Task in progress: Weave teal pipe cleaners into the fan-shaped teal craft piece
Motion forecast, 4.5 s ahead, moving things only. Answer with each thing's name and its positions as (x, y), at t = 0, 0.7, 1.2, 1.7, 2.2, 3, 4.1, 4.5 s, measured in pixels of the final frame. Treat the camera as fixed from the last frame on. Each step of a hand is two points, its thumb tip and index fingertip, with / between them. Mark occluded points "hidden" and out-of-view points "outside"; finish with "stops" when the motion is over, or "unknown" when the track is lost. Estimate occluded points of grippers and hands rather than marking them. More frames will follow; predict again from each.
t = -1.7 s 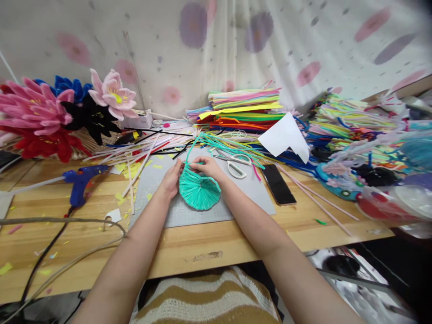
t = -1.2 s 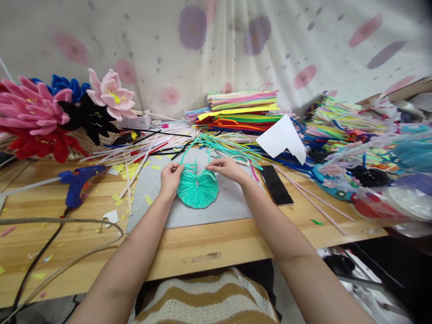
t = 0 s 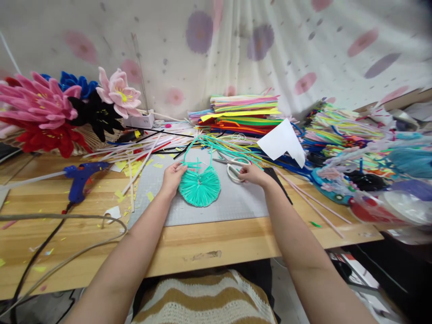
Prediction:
white-handled scissors: (234, 168) (237, 165) (231, 143) (197, 161) (195, 161) (241, 164) (242, 171) (242, 171)
teal pipe cleaner: hidden hidden hidden hidden hidden hidden (227, 151) (246, 141)
left hand: (190, 166)/(187, 160) (187, 167)/(181, 160) (190, 166)/(176, 157) (191, 167)/(164, 155) (188, 167)/(166, 151) (183, 160)/(181, 162) (187, 166)/(186, 165) (189, 165)/(189, 163)
right hand: (240, 178)/(240, 178) (239, 170)/(237, 168) (224, 153)/(227, 143) (203, 169)/(205, 159) (199, 171)/(203, 161) (236, 166)/(243, 163) (227, 151)/(225, 151) (229, 140)/(226, 139)

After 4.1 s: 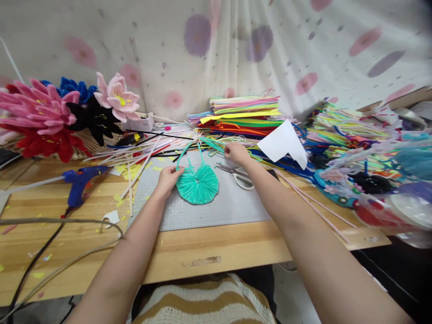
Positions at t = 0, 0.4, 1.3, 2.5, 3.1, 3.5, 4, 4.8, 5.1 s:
teal fan-shaped woven craft piece: (198, 184) (199, 184) (204, 187) (205, 191) stops
teal pipe cleaner: (227, 153) (246, 143) (227, 170) (224, 170) (223, 171) (223, 170) (220, 173) (220, 177) (220, 177)
right hand: (227, 153)/(225, 153) (229, 143)/(225, 141) (208, 168)/(205, 167) (192, 172)/(192, 173) (191, 172)/(195, 174) (190, 171)/(193, 172) (187, 169)/(190, 170) (185, 167)/(187, 168) (186, 166)/(189, 168)

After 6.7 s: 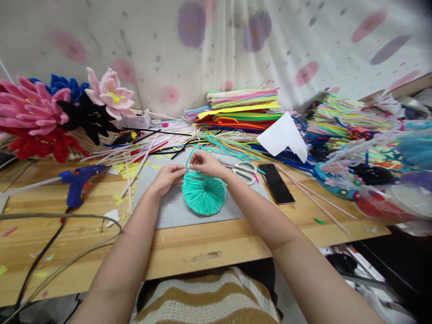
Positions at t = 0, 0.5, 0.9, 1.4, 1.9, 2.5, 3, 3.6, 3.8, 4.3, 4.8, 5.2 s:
teal fan-shaped woven craft piece: (204, 192) (204, 193) (203, 192) (201, 192) (199, 192) (201, 193) (202, 194) (202, 193) (201, 192) (196, 190) stops
teal pipe cleaner: (213, 175) (212, 177) (212, 177) (215, 178) (216, 178) (219, 180) (221, 180) (229, 179) (227, 171) (221, 166) stops
left hand: (188, 171)/(188, 171) (189, 169)/(184, 171) (187, 167)/(186, 169) (188, 169)/(189, 167) (185, 167)/(189, 167) (187, 169)/(189, 169) (191, 169)/(190, 170) (190, 166)/(188, 168) (192, 166)/(188, 169) (186, 162)/(182, 165) stops
right hand: (190, 168)/(191, 164) (191, 170)/(191, 168) (188, 166)/(190, 168) (187, 166)/(190, 164) (187, 165)/(190, 165) (188, 167)/(189, 166) (190, 167)/(190, 167) (191, 166)/(191, 168) (191, 166)/(192, 168) (199, 165)/(197, 165) stops

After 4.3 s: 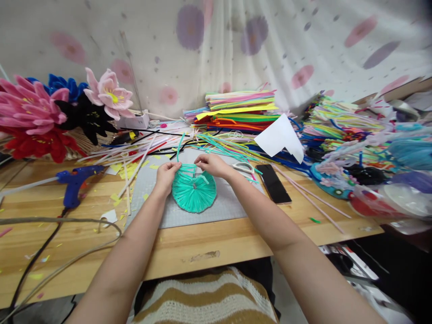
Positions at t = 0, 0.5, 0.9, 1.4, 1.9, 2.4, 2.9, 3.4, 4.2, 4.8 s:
teal pipe cleaner: (219, 167) (219, 166) (219, 166) (220, 166) (220, 166) (208, 161) (191, 166) (168, 162) (162, 158) (160, 158)
right hand: (198, 165)/(195, 166) (198, 165)/(197, 168) (198, 165)/(197, 168) (199, 164)/(198, 166) (197, 164)/(198, 162) (208, 171)/(205, 170) (195, 165)/(193, 164) (194, 169)/(196, 168) (192, 168)/(194, 171) (189, 167)/(194, 167)

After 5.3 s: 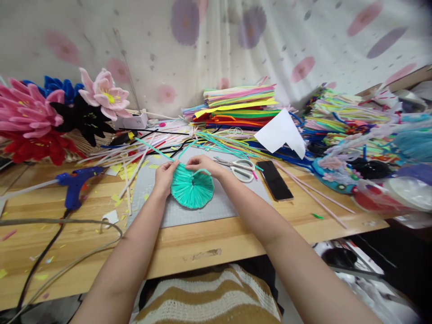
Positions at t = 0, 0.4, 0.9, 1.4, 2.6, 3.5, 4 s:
teal pipe cleaner: (159, 152) (160, 154) (157, 148) (168, 153) (176, 148) (197, 166) (201, 169)
left hand: (180, 161)/(177, 166) (181, 161)/(176, 167) (173, 159)/(169, 159) (183, 162)/(179, 158) (180, 162)/(175, 160) (180, 161)/(173, 161) (184, 164)/(180, 160)
right hand: (185, 168)/(187, 169) (181, 170)/(184, 169) (183, 165)/(185, 166) (184, 164)/(184, 165) (177, 154)/(179, 151) (181, 166)/(183, 162) (181, 161)/(183, 161)

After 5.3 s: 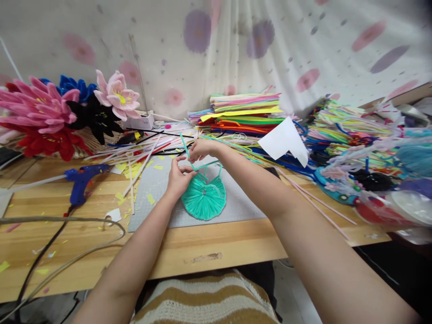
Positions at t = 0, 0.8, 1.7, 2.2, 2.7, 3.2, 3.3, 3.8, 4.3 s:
teal fan-shaped woven craft piece: (204, 195) (200, 189) stops
left hand: (198, 172)/(188, 158) (187, 163)/(182, 163) (189, 163)/(187, 163) (187, 163)/(184, 163) (186, 162)/(183, 163) (184, 162)/(181, 162) (184, 162)/(181, 162) (186, 163)/(184, 163) (188, 164)/(186, 163)
right hand: (188, 162)/(191, 159) (194, 167)/(197, 168) (194, 169)/(195, 167) (197, 164)/(198, 164) (199, 166)/(198, 167) (198, 166)/(196, 167) stops

